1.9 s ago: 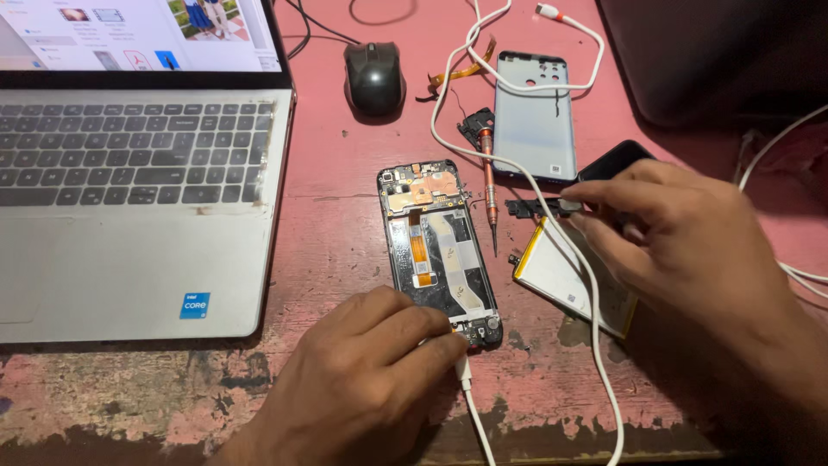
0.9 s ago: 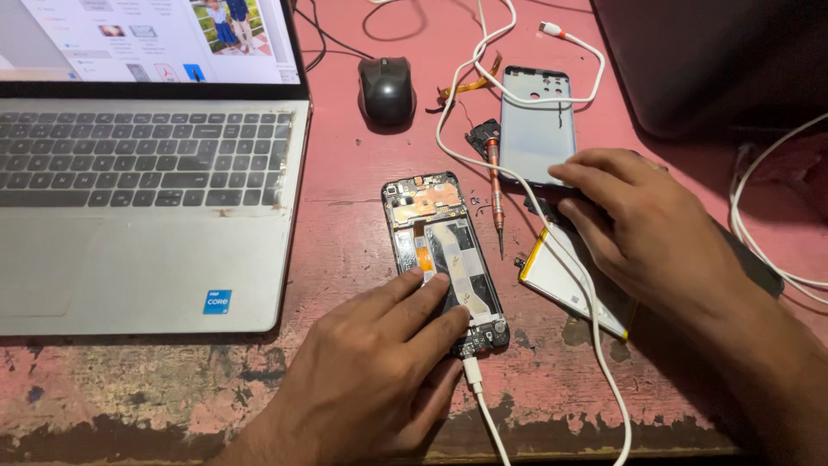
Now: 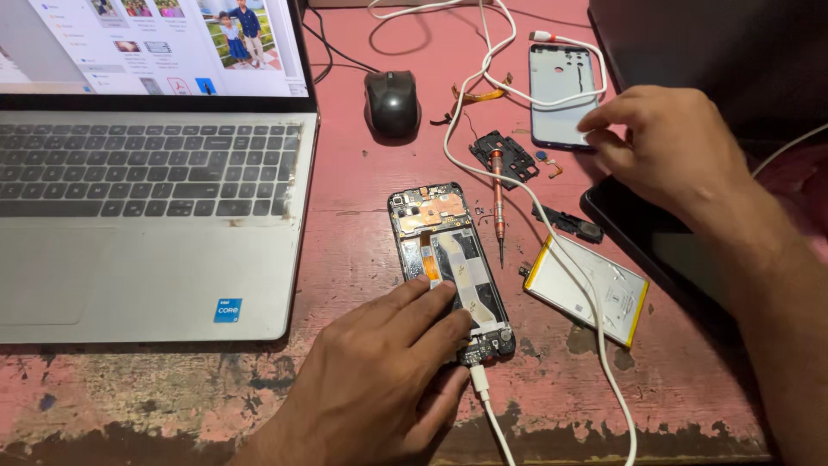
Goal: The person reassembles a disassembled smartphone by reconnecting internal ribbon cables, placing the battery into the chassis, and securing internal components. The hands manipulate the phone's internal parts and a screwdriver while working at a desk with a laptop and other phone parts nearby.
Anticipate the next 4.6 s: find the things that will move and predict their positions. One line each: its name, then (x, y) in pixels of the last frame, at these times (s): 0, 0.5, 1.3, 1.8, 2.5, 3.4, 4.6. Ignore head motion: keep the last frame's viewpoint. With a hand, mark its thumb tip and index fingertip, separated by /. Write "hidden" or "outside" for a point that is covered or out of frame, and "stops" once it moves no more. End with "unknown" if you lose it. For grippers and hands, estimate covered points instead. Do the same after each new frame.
blue fingerprint sensor with flex cable: (549, 163) (542, 160) (517, 184) (499, 191) (455, 302) stops
left hand: (462, 379)/(460, 319) (454, 377)/(451, 324) (447, 348)/(430, 259) (450, 348)/(422, 265) (449, 348)/(425, 266) (450, 350)/(425, 268) (456, 342)/(435, 286)
right hand: (592, 139)/(583, 123) (552, 179)/(550, 166) (545, 157)/(533, 164) (519, 175)/(504, 176) (470, 267)/(448, 247) (473, 264)/(428, 238) (472, 260)/(419, 237)

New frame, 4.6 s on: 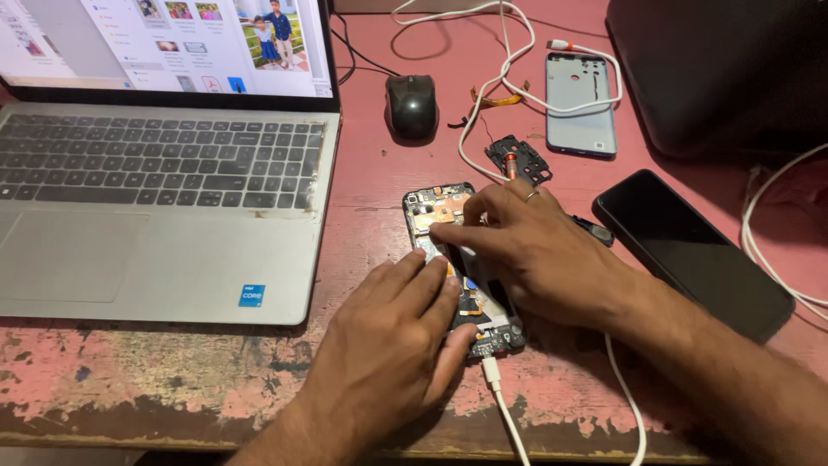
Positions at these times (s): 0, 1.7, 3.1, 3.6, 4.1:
orange ribbon cable: (499, 101) hidden (496, 283) (503, 286) (504, 297)
left hand: (472, 334)/(453, 280) (479, 310)/(468, 263) (494, 360)/(499, 336) (493, 374)/(501, 346) (467, 317)/(471, 293)

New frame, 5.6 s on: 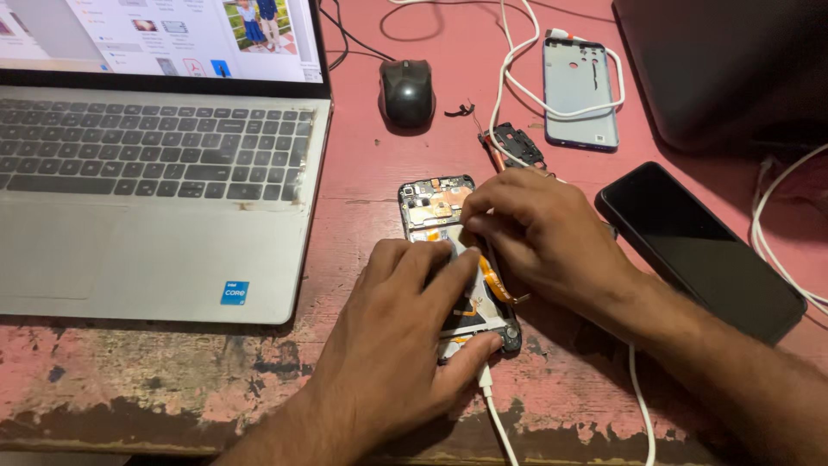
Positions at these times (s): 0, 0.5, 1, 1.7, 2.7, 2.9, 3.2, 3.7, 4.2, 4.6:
orange ribbon cable: (493, 278) (474, 269) (484, 242) (479, 254) (469, 246) (474, 253) (473, 253) (484, 248) (485, 262) (489, 253)
left hand: (489, 346)/(463, 263) (489, 347)/(460, 269) (482, 350)/(451, 275) (488, 351)/(460, 276) (491, 351)/(457, 280) (490, 349)/(456, 277) (487, 350)/(459, 276) (491, 348)/(458, 275) (490, 348)/(457, 273) (489, 348)/(456, 281)
right hand: (470, 225)/(470, 215) (461, 224)/(460, 214) (464, 225)/(458, 208) (458, 223)/(463, 206) (464, 230)/(468, 211) (457, 223)/(468, 208) (458, 227)/(463, 211) (482, 244)/(459, 219) (479, 255)/(461, 219) (483, 244)/(459, 219)

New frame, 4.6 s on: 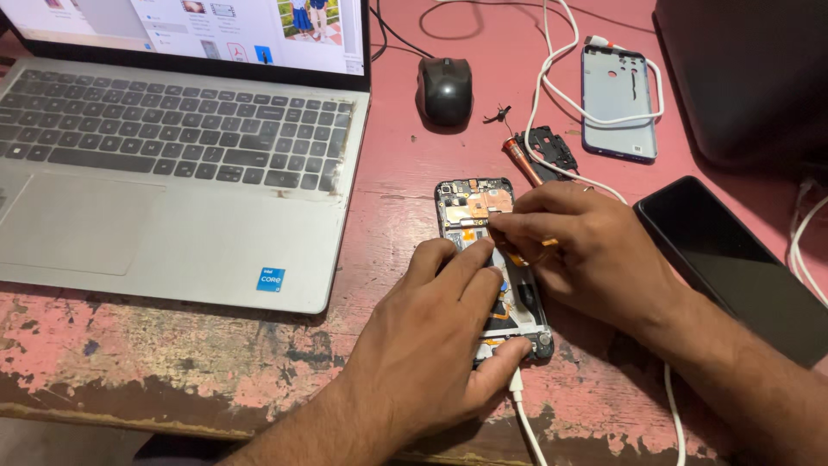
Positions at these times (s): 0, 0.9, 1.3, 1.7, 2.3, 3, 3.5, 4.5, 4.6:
orange ribbon cable: (520, 258) (511, 259) (524, 252) (521, 253) (529, 243) (529, 242) (519, 238) (518, 241) (516, 251)
right hand: (514, 248)/(492, 221) (518, 250)/(489, 219) (521, 247)/(489, 222) (517, 240)/(487, 219) (519, 250)/(489, 221) (521, 253)/(484, 220) (526, 259)/(489, 226) (534, 235)/(496, 212) (525, 232)/(499, 205)

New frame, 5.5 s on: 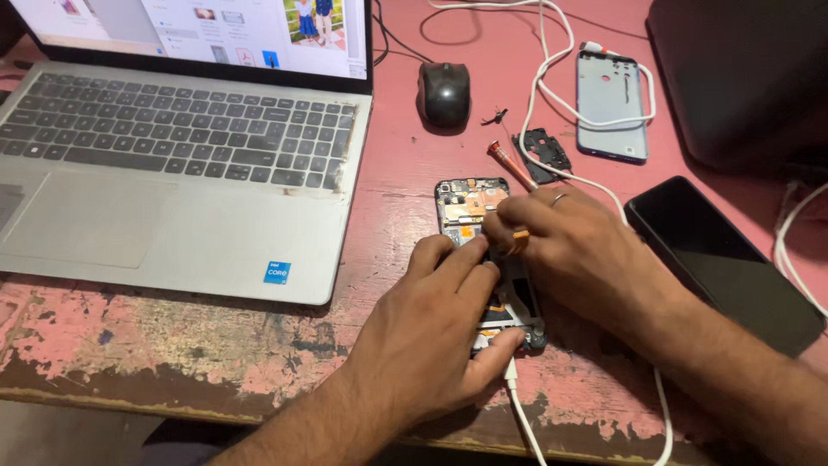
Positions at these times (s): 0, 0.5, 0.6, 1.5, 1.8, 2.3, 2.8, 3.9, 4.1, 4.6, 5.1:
orange ribbon cable: (517, 241) (515, 246) (518, 215) (514, 243) (512, 252) (514, 253) (516, 254) (507, 247) (508, 247) (508, 255) (501, 248)
left hand: (515, 342)/(486, 273) (515, 345)/(489, 270) (517, 343)/(491, 271) (519, 344)/(489, 280) (519, 345)/(485, 294) (516, 343)/(485, 289) (515, 344)/(488, 273) (514, 342)/(489, 264) (516, 341)/(488, 259) stops
right hand: (514, 247)/(493, 224) (526, 243)/(489, 215) (525, 243)/(490, 218) (498, 230)/(503, 219) (500, 230)/(507, 211) (491, 224)/(503, 217) (494, 230)/(491, 216) (528, 274)/(514, 252) (526, 272)/(513, 247) (526, 276)/(518, 249) (525, 310)/(504, 284)

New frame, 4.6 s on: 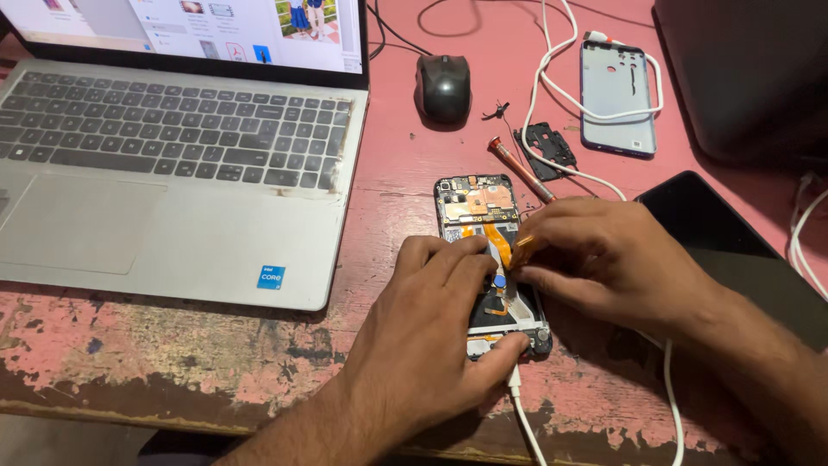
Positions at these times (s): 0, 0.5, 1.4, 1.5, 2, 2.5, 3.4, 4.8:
blue fingerprint sensor with flex cable: (499, 287) (494, 294) (493, 296) (494, 296) (495, 266) (537, 209) (528, 206) (528, 206)
orange ribbon cable: (508, 256) (501, 250) (496, 240) (497, 240) (498, 244) (505, 251) (506, 260) (501, 266)
right hand: (526, 278)/(518, 251) (526, 314)/(505, 287) (524, 298)/(489, 265) (523, 303)/(492, 267) (520, 298)/(496, 265) (566, 212)/(552, 186) (532, 285)/(521, 261) (529, 301)/(511, 280)

